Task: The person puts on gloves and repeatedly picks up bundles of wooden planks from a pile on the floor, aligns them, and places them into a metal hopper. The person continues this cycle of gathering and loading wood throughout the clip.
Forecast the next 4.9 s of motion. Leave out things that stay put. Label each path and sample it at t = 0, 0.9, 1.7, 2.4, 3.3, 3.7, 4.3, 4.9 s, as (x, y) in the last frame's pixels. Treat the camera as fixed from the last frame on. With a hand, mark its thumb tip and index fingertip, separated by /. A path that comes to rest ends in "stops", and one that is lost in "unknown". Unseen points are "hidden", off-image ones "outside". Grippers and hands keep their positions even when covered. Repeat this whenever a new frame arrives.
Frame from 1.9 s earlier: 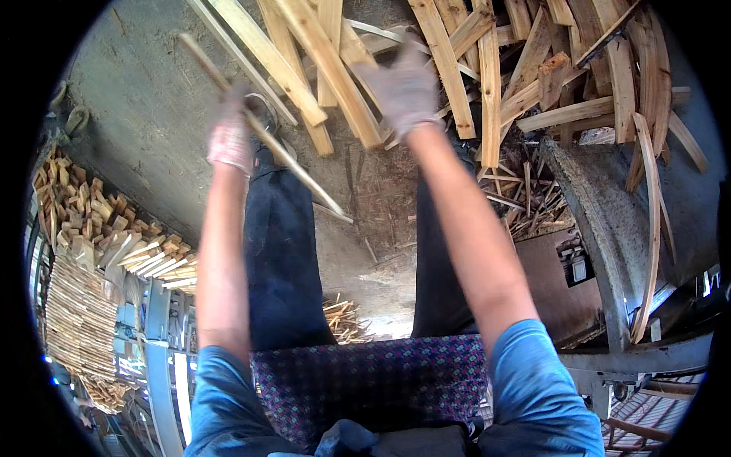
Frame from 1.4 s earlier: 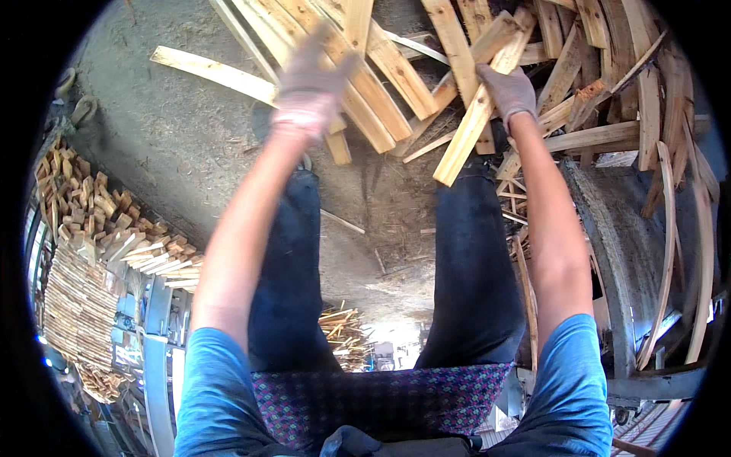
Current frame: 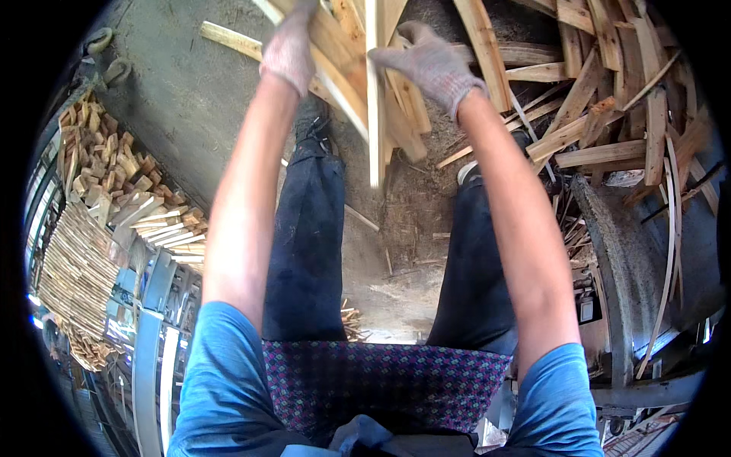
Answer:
first bundle of wooden planks: (348, 74) (371, 41) (357, 29) (378, 54) (375, 43) (379, 49) (374, 38) (377, 53)
narrow wooden slat: (240, 43) (240, 43) (240, 43) (295, 66) (234, 71) (230, 56) stops
knotty wooden slat: hidden (267, 12) (267, 12) (267, 12) (267, 12) (298, 48) (291, 51) (255, 37)
left hand: outside/(322, 7) (420, 144)/(417, 136) (281, 140)/(283, 135) (301, 43)/(298, 57) (261, 66)/(243, 73) (325, 51)/(313, 58) (301, 55)/(306, 50) (343, 30)/(338, 34)
right hand: (378, 54)/(410, 33) (396, 215)/(441, 175) unknown

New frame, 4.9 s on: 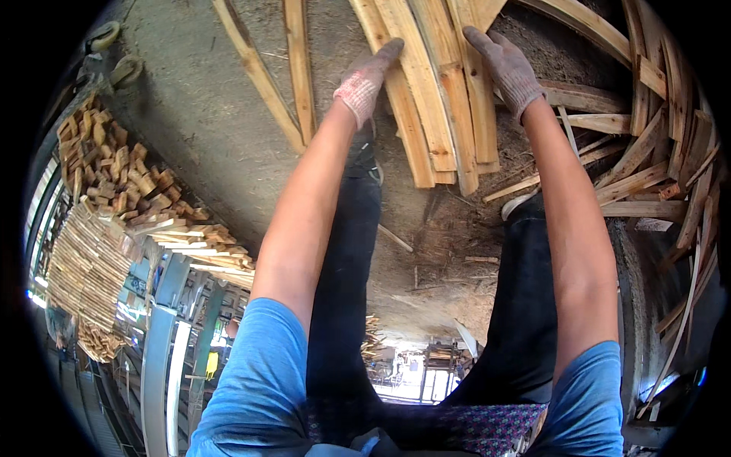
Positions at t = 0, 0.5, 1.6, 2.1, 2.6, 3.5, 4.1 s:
first bundle of wooden planks: (436, 80) (437, 152) (477, 309) (185, 324) (150, 238) hidden hidden
thin pale wood strip: hidden hidden hidden hidden hidden (693, 228) (669, 230)
left hand: (399, 47)/(389, 48) (429, 131)/(430, 121) (483, 300)/(461, 237) (190, 338)/(202, 305) (198, 257)/(200, 245) (628, 306)/(617, 258) (669, 266)/(668, 226)
right hand: (467, 34)/(478, 38) (438, 120)/(454, 109) (498, 302)/(497, 250) (170, 348)/(177, 298) (354, 231)/(394, 202) (687, 279)/(686, 274) (698, 224)/(720, 227)

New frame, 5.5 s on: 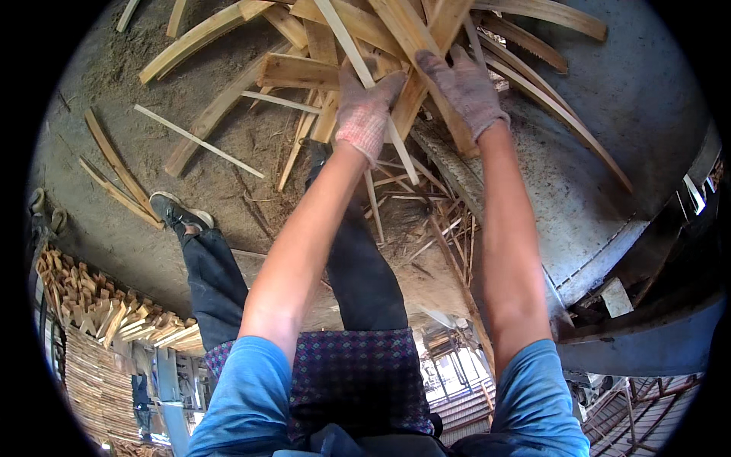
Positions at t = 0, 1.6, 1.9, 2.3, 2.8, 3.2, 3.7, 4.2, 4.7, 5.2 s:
second bundle of wooden planks: (423, 63) (160, 192) (167, 146) (167, 129) stops
long wooden plank: hidden hidden hidden hidden (326, 100) (304, 106) (173, 133) stops
wide wooden plank: hidden hidden hidden hidden (308, 65) (198, 101) (199, 159) (199, 159) hidden hidden
thin brown stick: hidden hidden hidden hidden hidden hidden hidden (359, 3) (187, 131) (216, 166)
left hand: (401, 76)/(366, 67) (181, 234)/(193, 233) (185, 178)/(189, 183) (201, 133)/(180, 127) (298, 75)/(300, 75) (147, 131)/(133, 123) (200, 100)/(190, 93) (368, 90)/(344, 59) (191, 108)/(205, 121) (222, 147)/(232, 149)
right hand: (412, 62)/(453, 54) (143, 184)/(161, 177) (151, 143)/(178, 103) (324, 2)/outside outside (238, 48)/(239, 71) (320, 89)/(376, 52) outside outside (429, 4)/outside

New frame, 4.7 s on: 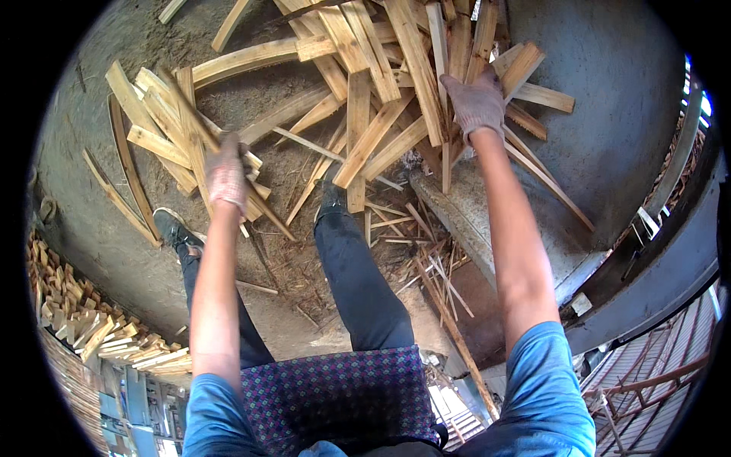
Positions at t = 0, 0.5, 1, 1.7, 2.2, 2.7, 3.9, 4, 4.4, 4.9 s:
thin brown stick: (226, 154) (251, 194) (307, 191) (403, 209) hidden hidden hidden hidden hidden hidden
tapered wood offcut: (484, 46) (459, 46) (454, 121) (400, 175) hidden hidden hidden hidden hidden hidden
small bunch of long planks: hidden hidden hidden hidden (459, 101) (460, 97) (223, 174) (222, 168) (227, 129) (227, 129)
small bunch of wide planks: hidden hidden hidden hidden hidden hidden hidden hidden (340, 53) (388, 61)
left hand: (235, 133)/(244, 148) (262, 178)/(268, 182) (336, 192)/(337, 187) (422, 223)/(409, 214) (396, 187)/(363, 168) (440, 99)/(423, 102) (237, 213)/(232, 200) (235, 202)/(229, 189) (226, 192)/(198, 175) (346, 65)/(345, 69)
right hand: (443, 77)/(488, 69) (449, 81)/(470, 70) (448, 185)/(435, 191) (400, 222)/(413, 208) (420, 256)/(443, 232) (446, 116)/(442, 127) (223, 179)/(238, 170) (221, 168)/(236, 160) (267, 130)/(296, 85) (420, 37)/(454, 36)

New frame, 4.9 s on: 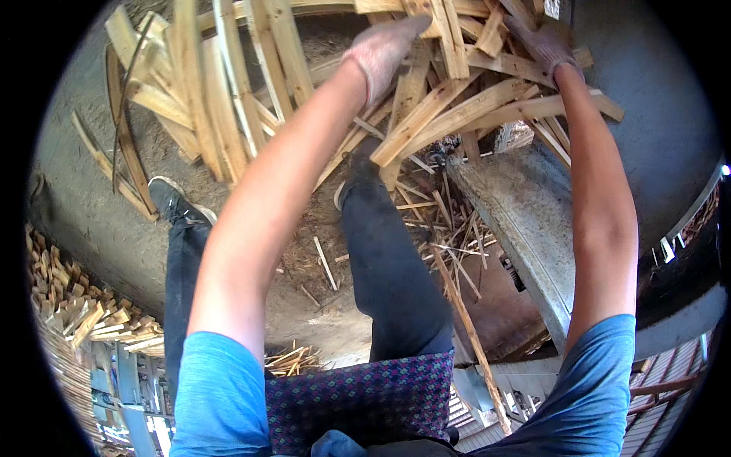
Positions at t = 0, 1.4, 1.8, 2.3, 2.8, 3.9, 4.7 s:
second bundle of wooden planks: (211, 91) (211, 91) (211, 91) (211, 91) (211, 91) (266, 99) (249, 138)
small bunch of wide planks: (457, 34) (287, 113) (253, 89) (253, 89) hidden hidden hidden
slim pale wooden slat: hidden (423, 141) (423, 141) (425, 130) (387, 193) (129, 158) (129, 158)
left hand: (424, 26)/(411, 32) (262, 244)/(249, 220) (236, 184)/(208, 172) (406, 144)/(394, 122) (335, 212)/(321, 176) (157, 105)/(148, 107) (205, 139)/(210, 124)
right hand: (502, 18)/(530, 26) (277, 232)/(299, 196) (349, 187)/(353, 136) (471, 123)/(470, 121) (481, 162)/(477, 155) (327, 31)/(337, 43) (238, 96)/(249, 82)

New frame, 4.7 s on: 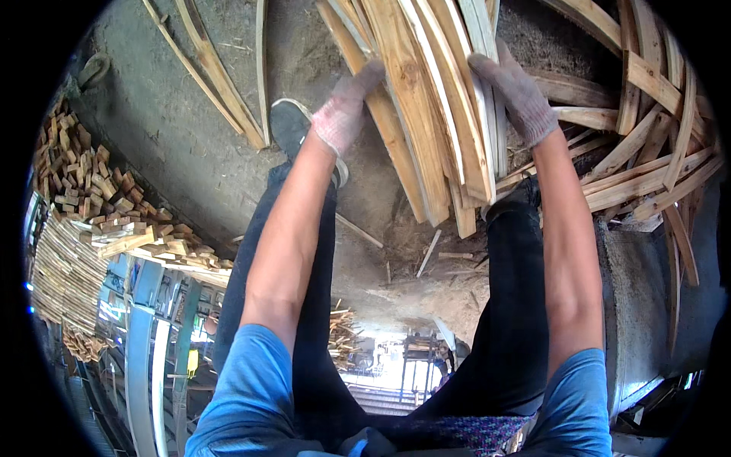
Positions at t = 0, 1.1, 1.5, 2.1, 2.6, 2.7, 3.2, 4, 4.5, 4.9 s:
second bundle of wooden planks: (428, 103) (467, 352) (410, 263) (474, 332) (516, 419) (500, 443) (175, 432) (167, 268) (152, 265) (152, 265)
left hand: (367, 78)/(375, 62) (361, 237)/(423, 212) (344, 133)/(396, 130) (421, 264)/(454, 244) (520, 364)/(533, 331) (511, 392)/(530, 352) (199, 424)/(214, 376) (178, 262)/(201, 260) (189, 267)/(196, 272) (250, 258)/(247, 242)
right hand: (466, 54)/(461, 38) (539, 208)/(497, 209) (424, 90)/(429, 107) (510, 203)/(498, 191) (585, 362)/(580, 320) (578, 390)/(578, 346) (174, 444)/(141, 359) (190, 274)/(165, 257) (271, 240)/(237, 188) (479, 249)/(498, 185)

